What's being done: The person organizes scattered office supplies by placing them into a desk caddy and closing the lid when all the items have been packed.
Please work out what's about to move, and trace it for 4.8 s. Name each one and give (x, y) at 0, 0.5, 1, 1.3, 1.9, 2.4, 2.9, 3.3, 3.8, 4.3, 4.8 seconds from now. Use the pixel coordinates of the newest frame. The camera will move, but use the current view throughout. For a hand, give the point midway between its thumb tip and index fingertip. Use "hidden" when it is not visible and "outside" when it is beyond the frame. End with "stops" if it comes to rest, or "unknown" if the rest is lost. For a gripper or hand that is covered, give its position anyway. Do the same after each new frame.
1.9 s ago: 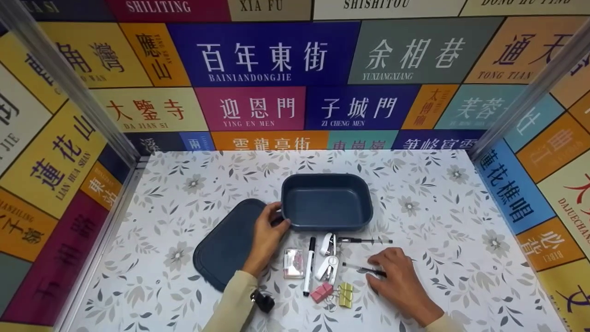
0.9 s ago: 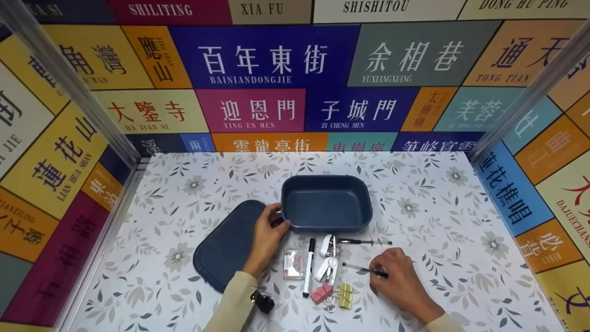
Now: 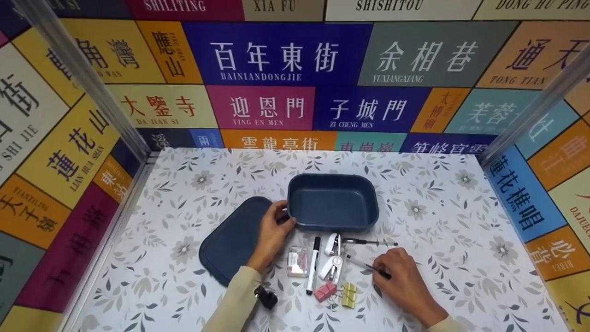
clear pen with black cap: (369, 267) (373, 267) (380, 265) (377, 258) (377, 245) (375, 240) (373, 238) (371, 237) (368, 234) (365, 230) (362, 224)
right hand: (379, 266) (384, 267) (391, 265) (389, 257) (388, 246) (387, 241) (385, 239) (383, 238) (381, 235) (377, 231) (373, 225)

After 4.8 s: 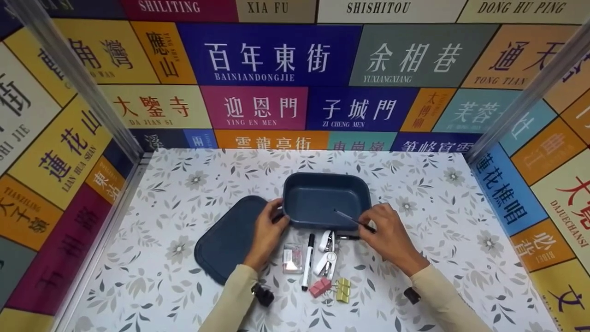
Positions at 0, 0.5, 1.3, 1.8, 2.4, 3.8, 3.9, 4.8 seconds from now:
clear pen with black cap: (355, 220) (351, 212) (344, 206) (341, 205) (337, 202) (323, 216) stops
right hand: (366, 221) (362, 213) (354, 206) (350, 205) (347, 203) (359, 206) (359, 206) (363, 219)

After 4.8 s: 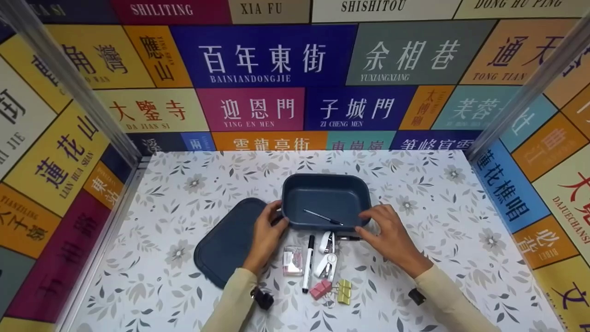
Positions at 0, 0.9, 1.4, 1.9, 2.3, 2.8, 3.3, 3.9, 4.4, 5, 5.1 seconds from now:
right hand: (362, 219) (372, 229) (373, 232) (371, 233) (371, 235) (370, 235) stops

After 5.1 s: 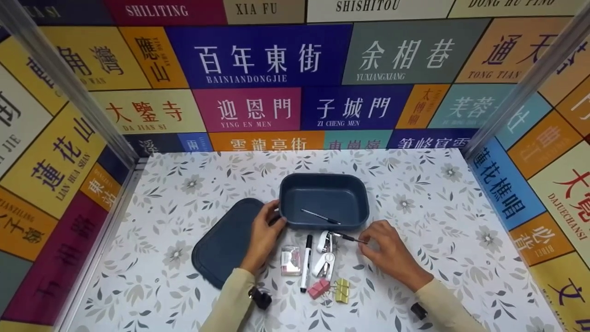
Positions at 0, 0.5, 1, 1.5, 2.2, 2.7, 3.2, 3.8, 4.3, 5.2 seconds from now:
clear gel pen with black grip: (356, 240) (354, 237) (351, 233) (349, 229) (345, 226) (344, 222) (341, 218) (339, 213) (334, 208) (332, 202)
right hand: (367, 238) (363, 235) (359, 231) (356, 227) (352, 222) (350, 220) (347, 216) (346, 212) (342, 208) (340, 200)

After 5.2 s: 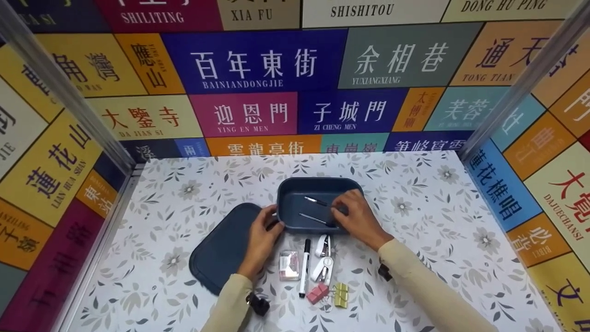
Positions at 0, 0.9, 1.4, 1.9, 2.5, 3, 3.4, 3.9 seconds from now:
right hand: (338, 203) (336, 198) (337, 197) (341, 207) (342, 224) (346, 241) (344, 261) (344, 277)

